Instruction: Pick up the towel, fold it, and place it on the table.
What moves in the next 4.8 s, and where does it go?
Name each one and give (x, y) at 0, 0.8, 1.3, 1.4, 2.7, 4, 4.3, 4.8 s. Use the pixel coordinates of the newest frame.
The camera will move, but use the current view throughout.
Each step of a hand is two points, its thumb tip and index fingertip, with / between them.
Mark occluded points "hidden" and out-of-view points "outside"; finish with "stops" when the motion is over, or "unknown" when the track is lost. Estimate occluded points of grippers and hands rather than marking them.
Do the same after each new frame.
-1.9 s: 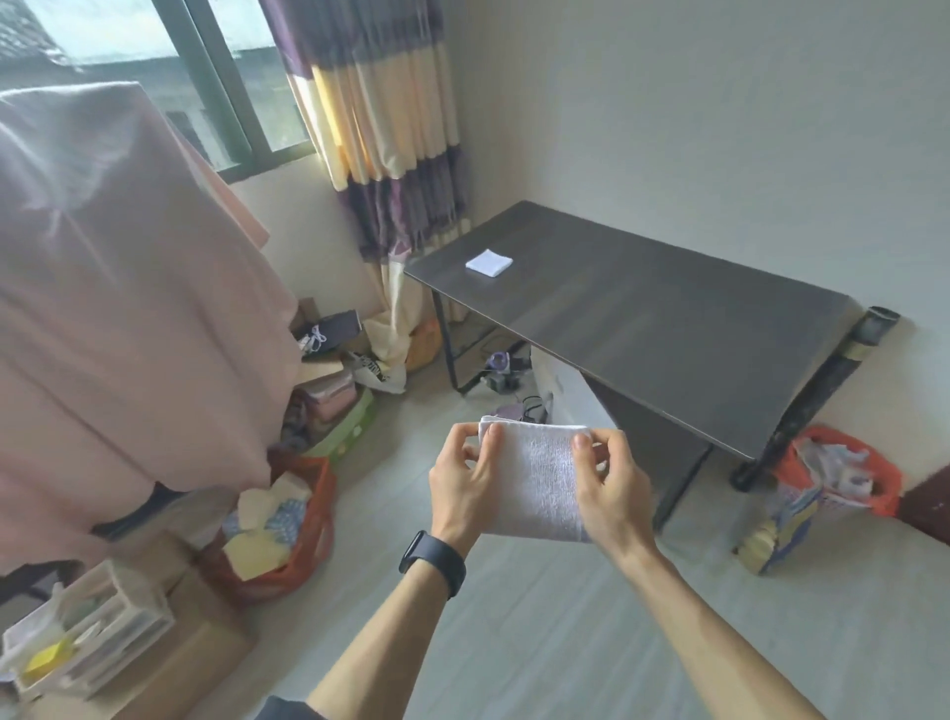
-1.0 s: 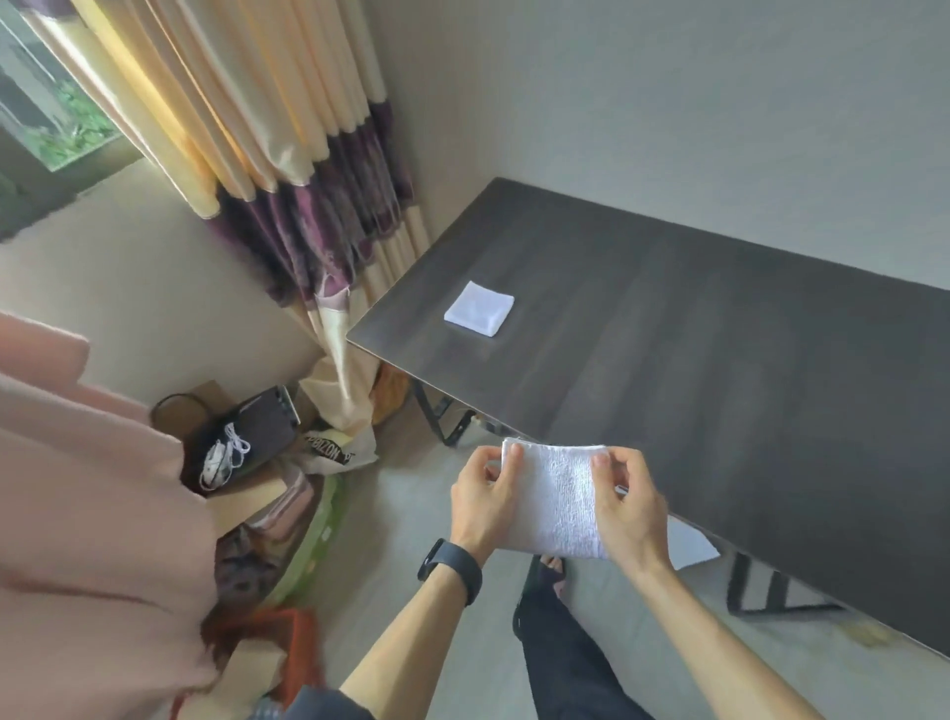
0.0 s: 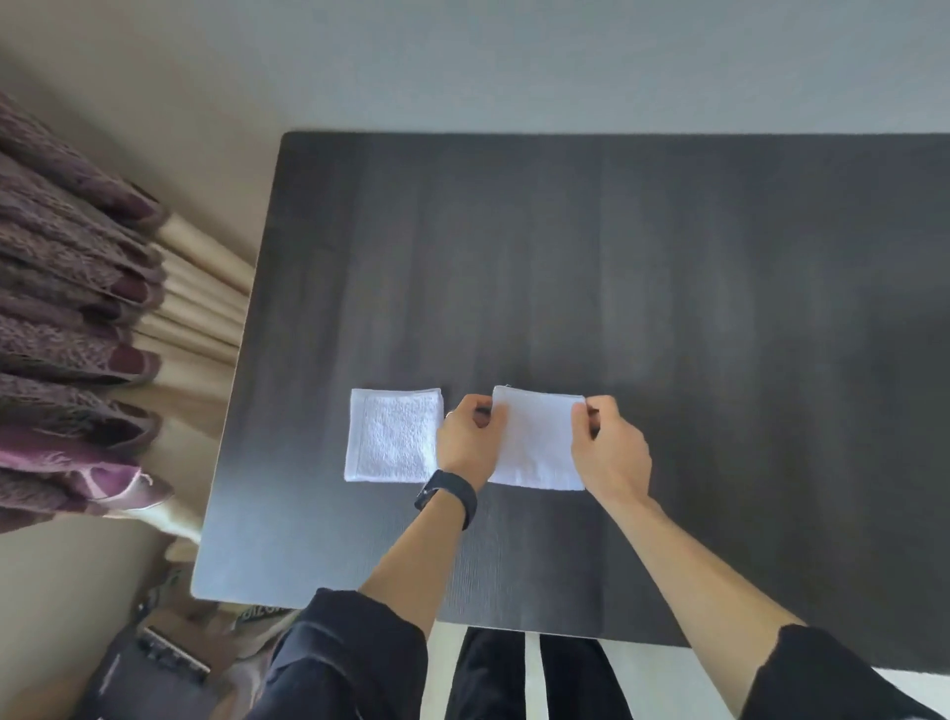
small white towel: (536, 438) (534, 423) (594, 475) (594, 475) hidden hidden hidden hidden
left hand: (499, 404)/(499, 407) (532, 439)/(511, 382) (581, 442)/(582, 388) (652, 464)/(658, 416) unknown
right hand: (585, 406)/(585, 413) (563, 427)/(578, 387) (663, 479)/(655, 449) (778, 541)/(763, 506) unknown

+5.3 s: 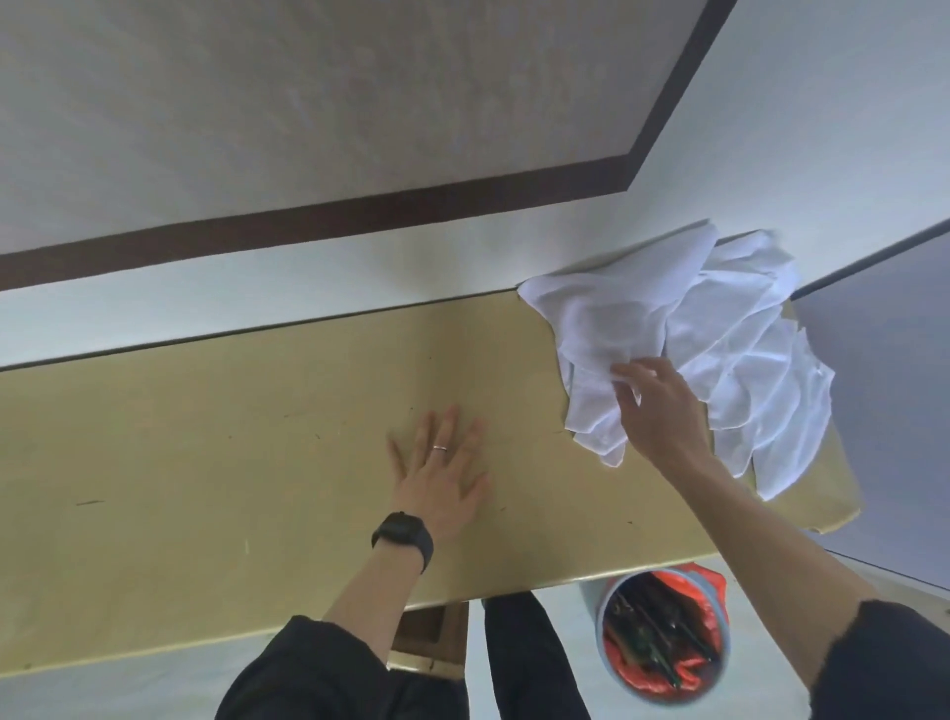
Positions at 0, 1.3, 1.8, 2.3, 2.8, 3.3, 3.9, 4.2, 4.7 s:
small white towel: (616, 327) (266, 590) (285, 585) (260, 433) (270, 467) (317, 574) (332, 529) (336, 523) (334, 521)
left hand: (484, 467)/(477, 415) (187, 627)/(163, 610) (97, 584)/(135, 556) (63, 441)/(75, 432) (117, 543)/(136, 529) (210, 678)/(219, 670) (224, 503)/(234, 488) (230, 496)/(242, 487) (228, 493)/(233, 492)
right hand: (621, 382)/(614, 370) (215, 631)/(244, 596) (338, 575)/(341, 555) (366, 403)/(360, 385) (395, 513)/(386, 501) (425, 644)/(423, 635) (409, 475)/(404, 467) (411, 470)/(404, 465) (408, 466)/(404, 463)

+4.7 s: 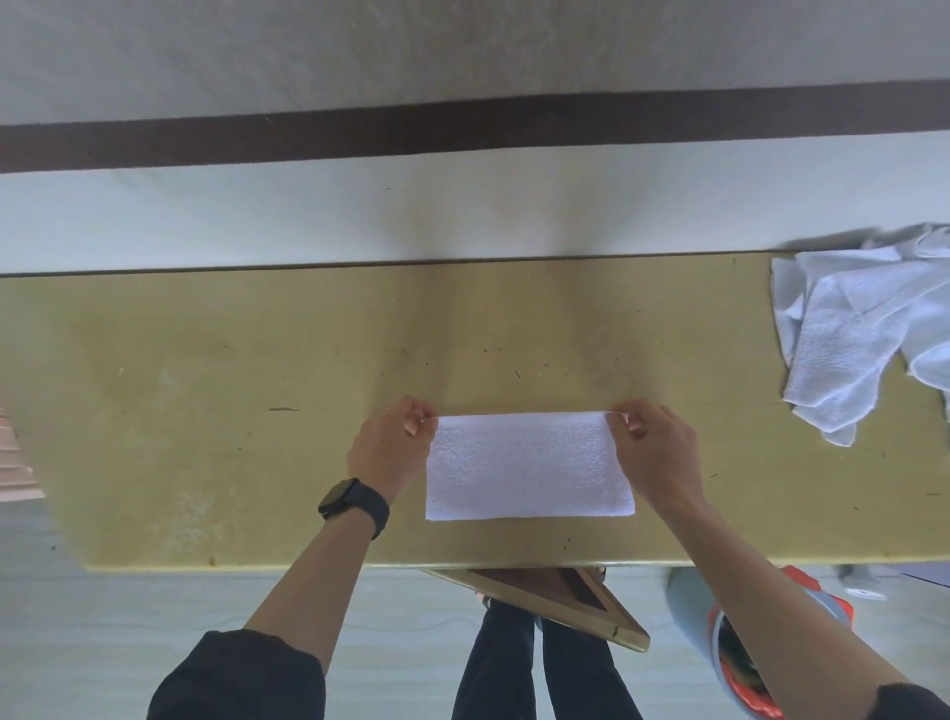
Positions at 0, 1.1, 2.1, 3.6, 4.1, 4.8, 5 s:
small white towel: (527, 465) (494, 425) (512, 474) (520, 428) (526, 429) (518, 486) (513, 488)
left hand: (428, 418)/(433, 419) (442, 506)/(435, 516) (460, 564)/(470, 556) (482, 375)/(471, 395) (506, 426)/(501, 388) (505, 495)/(492, 440) (475, 465)/(438, 447)
right hand: (617, 417)/(610, 413) (508, 398)/(494, 369) (564, 565)/(559, 562) (569, 389)/(571, 406) (558, 428)/(562, 400) (540, 494)/(550, 447) (555, 476)/(587, 452)

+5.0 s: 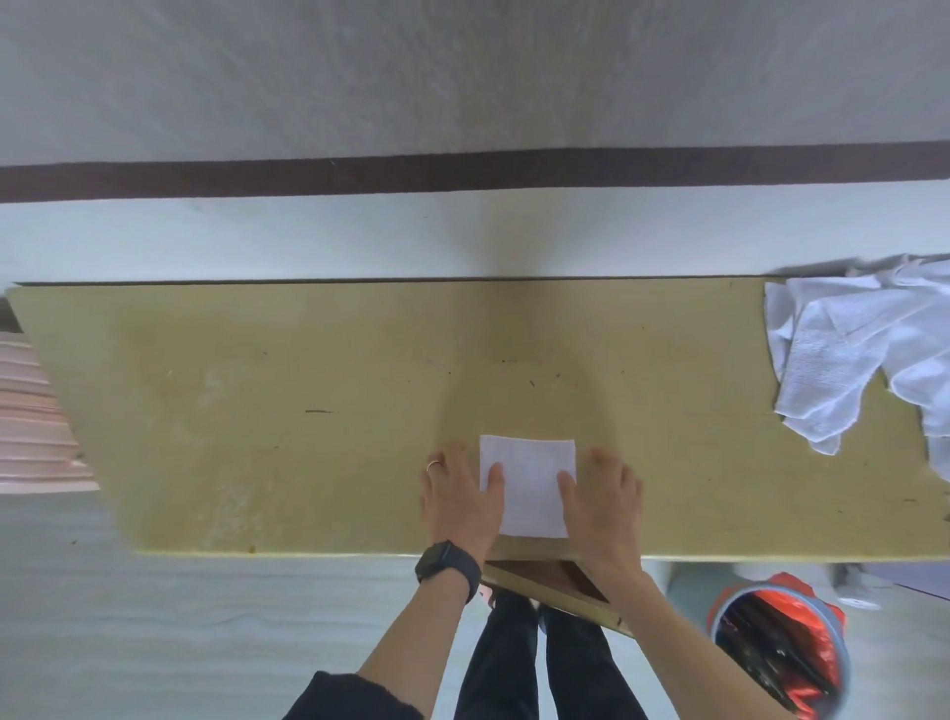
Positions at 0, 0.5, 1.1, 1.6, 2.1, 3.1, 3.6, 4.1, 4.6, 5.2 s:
small white towel: (527, 485) (530, 494) (555, 423) hidden hidden hidden hidden hidden hidden hidden
left hand: (494, 464)/(459, 448) (502, 469)/(485, 459) (472, 437)/(471, 409) unknown
right hand: (566, 476)/(595, 454) (548, 475)/(559, 469) (644, 397)/(644, 368) unknown

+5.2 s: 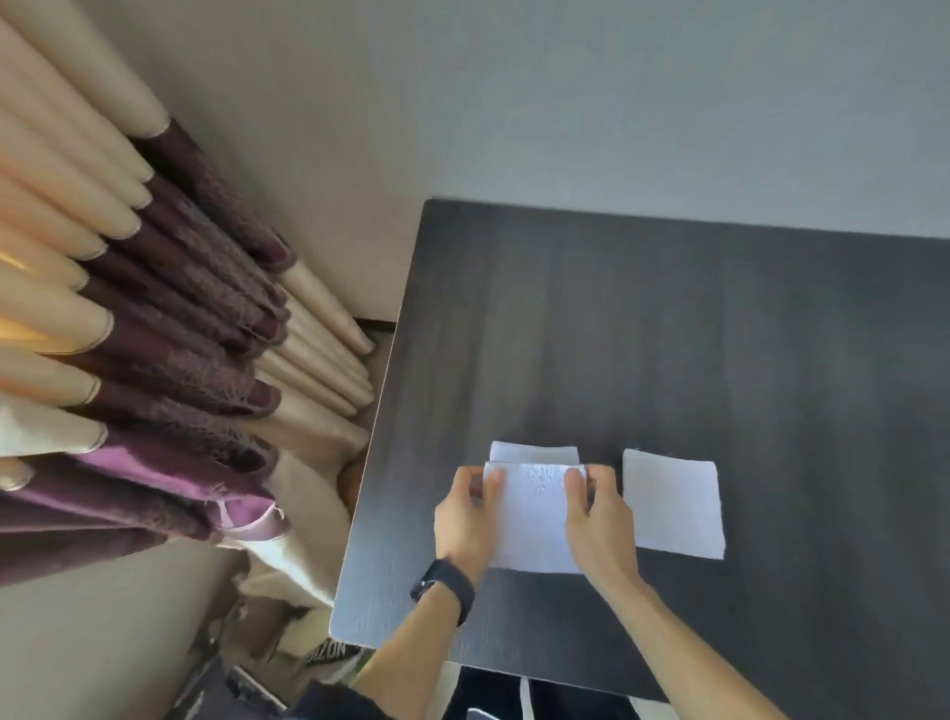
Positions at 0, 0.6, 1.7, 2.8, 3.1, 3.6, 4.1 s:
small white towel: (534, 517) (534, 492) (533, 490) hidden hidden hidden hidden
left hand: (492, 467)/(495, 480) (494, 454)/(495, 463) (522, 490)/(506, 442) unknown
right hand: (575, 472)/(575, 479) (576, 453)/(576, 460) (560, 485)/(573, 447) unknown

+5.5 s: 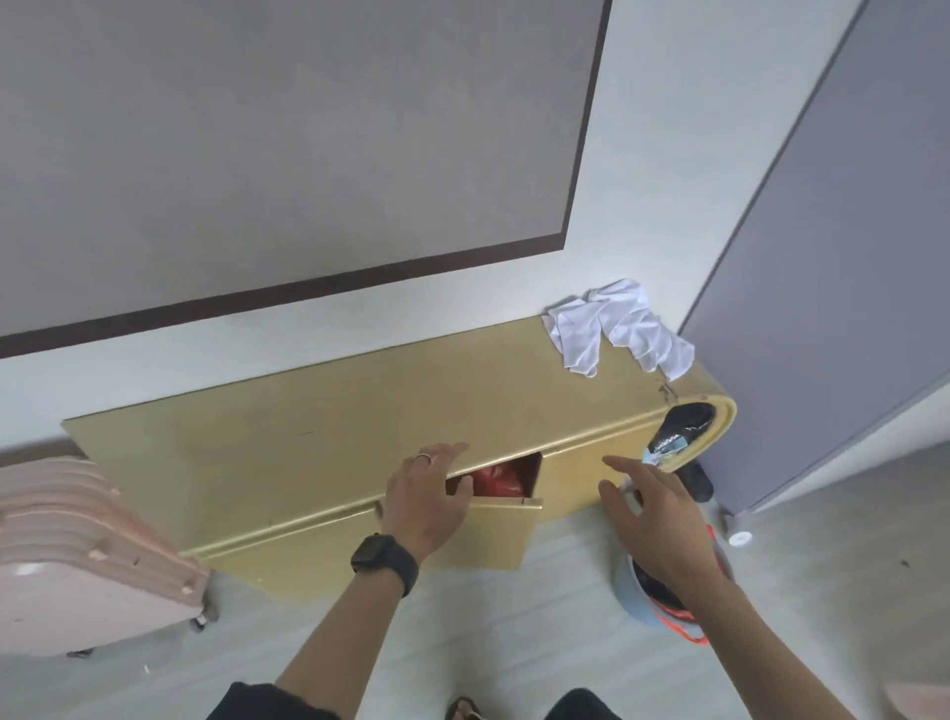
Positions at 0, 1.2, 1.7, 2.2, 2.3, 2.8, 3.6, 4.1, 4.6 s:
small white towel: (579, 334) (573, 320) (520, 285) (441, 324) (434, 334) (412, 341) (409, 317) (429, 426) (425, 411)
left hand: (466, 478)/(466, 442) (489, 401)/(479, 378) (521, 304)/(511, 282) (448, 336)/(435, 338) (435, 345)/(422, 341) (371, 345)/(379, 344) (365, 344)/(366, 347) (395, 475)/(396, 479) (374, 410)/(375, 409)
right hand: (605, 487)/(604, 459) (575, 359)/(576, 360) (549, 267)/(535, 267) (468, 321)/(459, 308) (458, 332)/(450, 314) (459, 315)/(458, 317) (471, 328)/(468, 325) (497, 451)/(496, 461) (470, 390)/(470, 394)

